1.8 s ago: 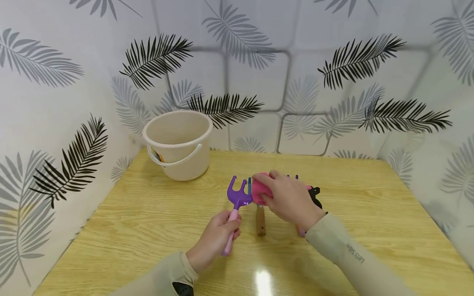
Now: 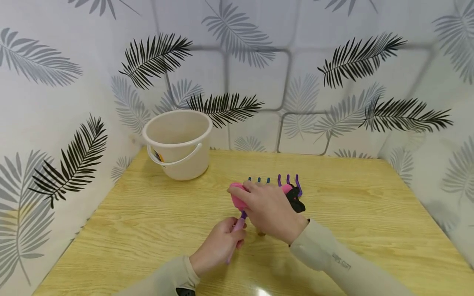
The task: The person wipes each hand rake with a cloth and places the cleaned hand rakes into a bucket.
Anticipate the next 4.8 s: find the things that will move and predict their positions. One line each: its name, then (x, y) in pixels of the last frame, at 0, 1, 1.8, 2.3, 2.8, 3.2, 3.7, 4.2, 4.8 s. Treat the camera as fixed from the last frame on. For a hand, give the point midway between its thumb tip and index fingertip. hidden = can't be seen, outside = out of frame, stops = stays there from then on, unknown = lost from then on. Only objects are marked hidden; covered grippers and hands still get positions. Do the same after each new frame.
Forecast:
purple hand rake with pink handle: (241, 220) (243, 222) (245, 221) (243, 221) (242, 221) (242, 221) (243, 219) (236, 213) (236, 211)
pink cloth with black trim: (240, 197) (239, 200) (234, 200) (238, 202) (246, 191) (249, 197) (251, 199) (259, 191) (255, 197)
left hand: (247, 224) (247, 225) (246, 224) (246, 223) (247, 221) (246, 221) (247, 217) (241, 212) (242, 210)
right hand: (241, 191) (239, 193) (238, 190) (239, 194) (244, 186) (246, 190) (246, 193) (254, 186) (251, 189)

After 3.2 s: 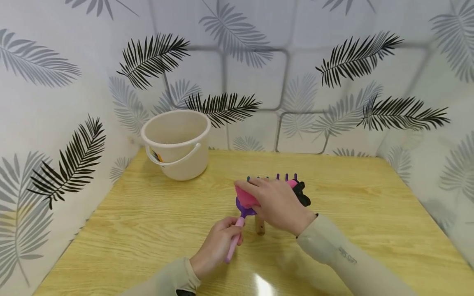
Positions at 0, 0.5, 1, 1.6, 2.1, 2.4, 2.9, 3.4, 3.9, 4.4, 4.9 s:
purple hand rake with pink handle: (241, 220) (242, 219) (235, 212) (234, 211) (232, 209) (235, 210) (235, 213) (241, 218) (242, 220) (243, 222) (241, 218)
pink cloth with black trim: (247, 197) (249, 198) (257, 190) (253, 197) (257, 191) (251, 196) (261, 177) (258, 182) (253, 193) (254, 196) (251, 192)
left hand: (245, 220) (246, 217) (239, 211) (240, 210) (238, 207) (240, 211) (241, 211) (246, 218) stops
right hand: (244, 189) (245, 193) (253, 185) (250, 188) (251, 184) (246, 187) (255, 172) (254, 177) (251, 187) stops

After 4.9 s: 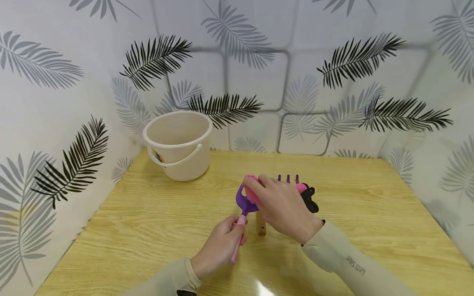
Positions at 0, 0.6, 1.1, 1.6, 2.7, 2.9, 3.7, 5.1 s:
pink cloth with black trim: (253, 192) (250, 188) (246, 185) (246, 195) (242, 201) (248, 200) (258, 189) (257, 204)
right hand: (251, 189) (253, 185) (251, 190) (252, 192) (242, 195) (246, 194) (255, 182) (254, 200)

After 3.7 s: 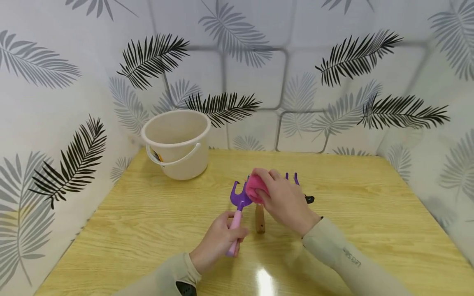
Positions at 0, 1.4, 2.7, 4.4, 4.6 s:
purple hand rake with pink handle: (238, 215) (240, 219) (214, 180) (174, 140) (176, 141)
pink cloth with black trim: (256, 187) (255, 202) (273, 182) (291, 188) (290, 187)
left hand: (246, 217) (247, 218) (221, 185) (188, 143) (191, 141)
right hand: (253, 180) (253, 199) (267, 179) (282, 184) (282, 183)

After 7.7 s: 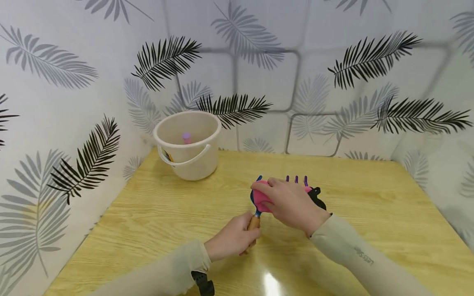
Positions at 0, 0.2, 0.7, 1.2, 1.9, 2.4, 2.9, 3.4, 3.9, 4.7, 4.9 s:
pink cloth with black trim: (262, 198) (257, 196) (262, 200) (268, 206) (270, 203) (260, 199) (271, 203) (280, 195) (270, 196) (271, 181) (261, 197)
right hand: (257, 192) (254, 193) (258, 195) (263, 201) (263, 200) (259, 196) (267, 198) (275, 192) (267, 192) (266, 183) (258, 190)

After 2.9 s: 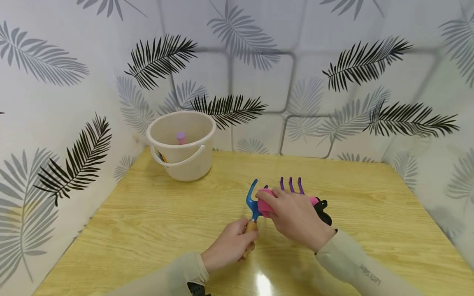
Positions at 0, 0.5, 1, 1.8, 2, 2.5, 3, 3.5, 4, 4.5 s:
pink cloth with black trim: (266, 204) (274, 196) (265, 198) (266, 182) (256, 198) (259, 183) (258, 200) (262, 205) (270, 207) (273, 187)
right hand: (262, 199) (270, 193) (261, 193) (261, 184) (253, 191) (259, 185) (255, 193) (258, 200) (268, 200) (270, 186)

